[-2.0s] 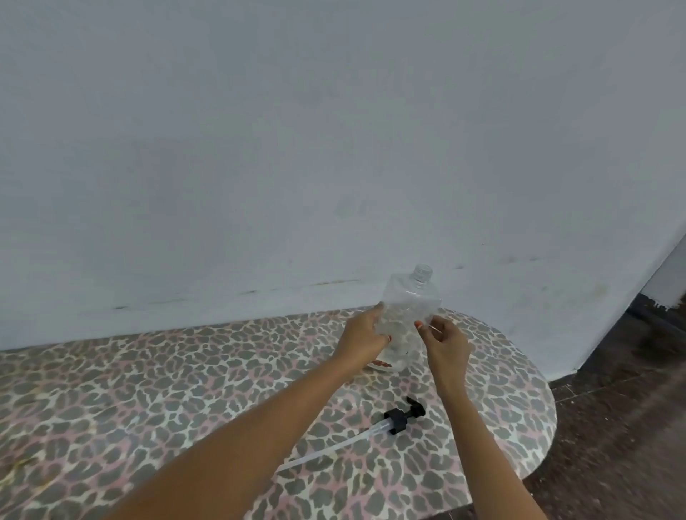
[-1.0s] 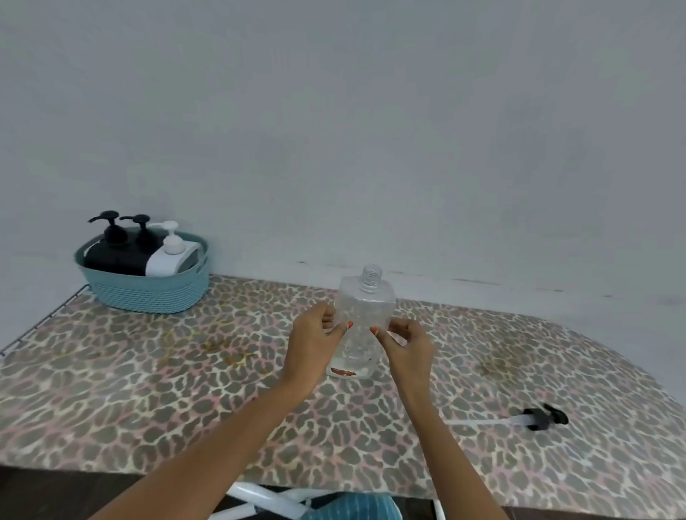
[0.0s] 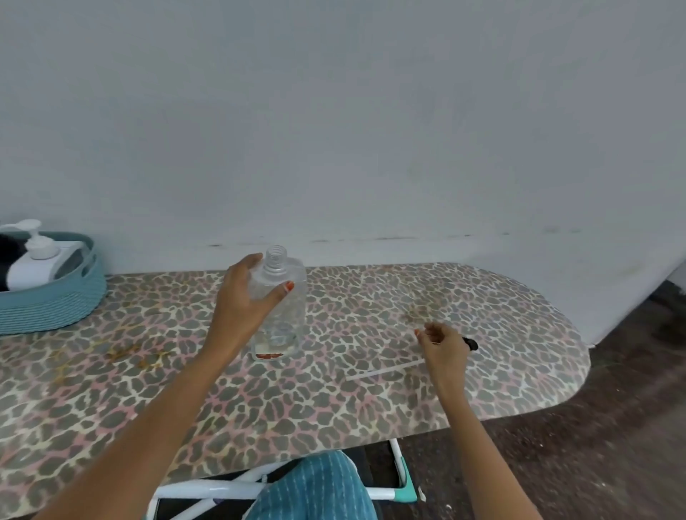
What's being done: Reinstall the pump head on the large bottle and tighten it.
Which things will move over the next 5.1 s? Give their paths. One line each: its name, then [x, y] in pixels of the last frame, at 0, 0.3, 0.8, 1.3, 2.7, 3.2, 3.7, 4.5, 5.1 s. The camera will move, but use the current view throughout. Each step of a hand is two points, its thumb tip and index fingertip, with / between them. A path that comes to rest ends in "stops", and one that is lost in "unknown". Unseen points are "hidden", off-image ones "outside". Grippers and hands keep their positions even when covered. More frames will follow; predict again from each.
black pump head with tube: [459, 347] [459, 347] [455, 349] [447, 221] [299, 158] [278, 214] [275, 243] [275, 249] [275, 251]
right hand: [418, 326]/[427, 323] [458, 339]/[465, 367] [450, 336]/[455, 358] [448, 208]/[453, 209] [288, 154]/[292, 144] [268, 216]/[271, 206] [263, 248]/[270, 237] [274, 253]/[273, 233] [267, 256]/[268, 233]

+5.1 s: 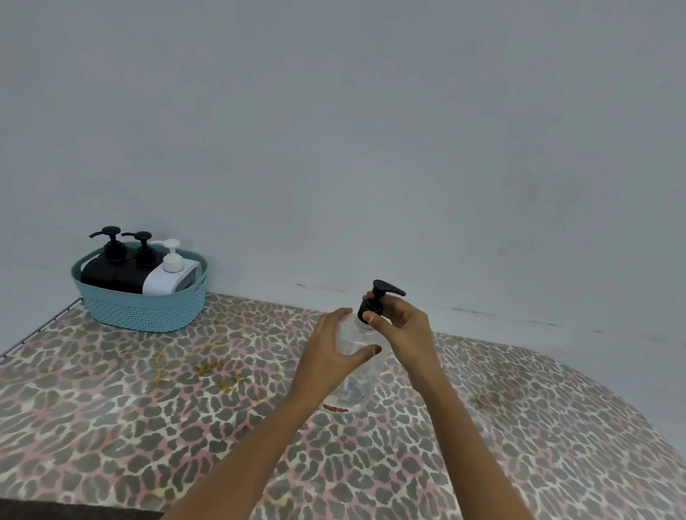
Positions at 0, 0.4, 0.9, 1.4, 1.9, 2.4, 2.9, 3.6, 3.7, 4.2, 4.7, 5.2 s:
large clear plastic bottle: [354, 365] [354, 363] [353, 364] [353, 364] [355, 365] [353, 364] [353, 365] [353, 366] [352, 365] [374, 354] [476, 326] [502, 325]
black pump head with tube: [371, 310] [370, 310] [369, 310] [368, 311] [369, 311] [368, 311] [369, 311] [369, 311] [367, 311] [386, 303] [489, 285] [516, 291]
left hand: [379, 342]/[352, 303] [378, 342]/[352, 304] [378, 342]/[352, 304] [377, 343]/[352, 304] [378, 344]/[353, 305] [372, 350]/[351, 305] [367, 353]/[351, 305] [370, 352]/[350, 304] [370, 352]/[344, 300] [370, 364]/[354, 319] [476, 337]/[459, 309] [498, 331]/[483, 308]
right hand: [363, 314]/[368, 292] [361, 315]/[363, 286] [365, 313]/[362, 288] [366, 314]/[365, 285] [364, 316]/[362, 295] [362, 317]/[362, 291] [354, 317]/[364, 296] [359, 319]/[365, 299] [362, 332]/[372, 306] [387, 365]/[388, 342] [490, 335]/[491, 316] [514, 335]/[513, 324]

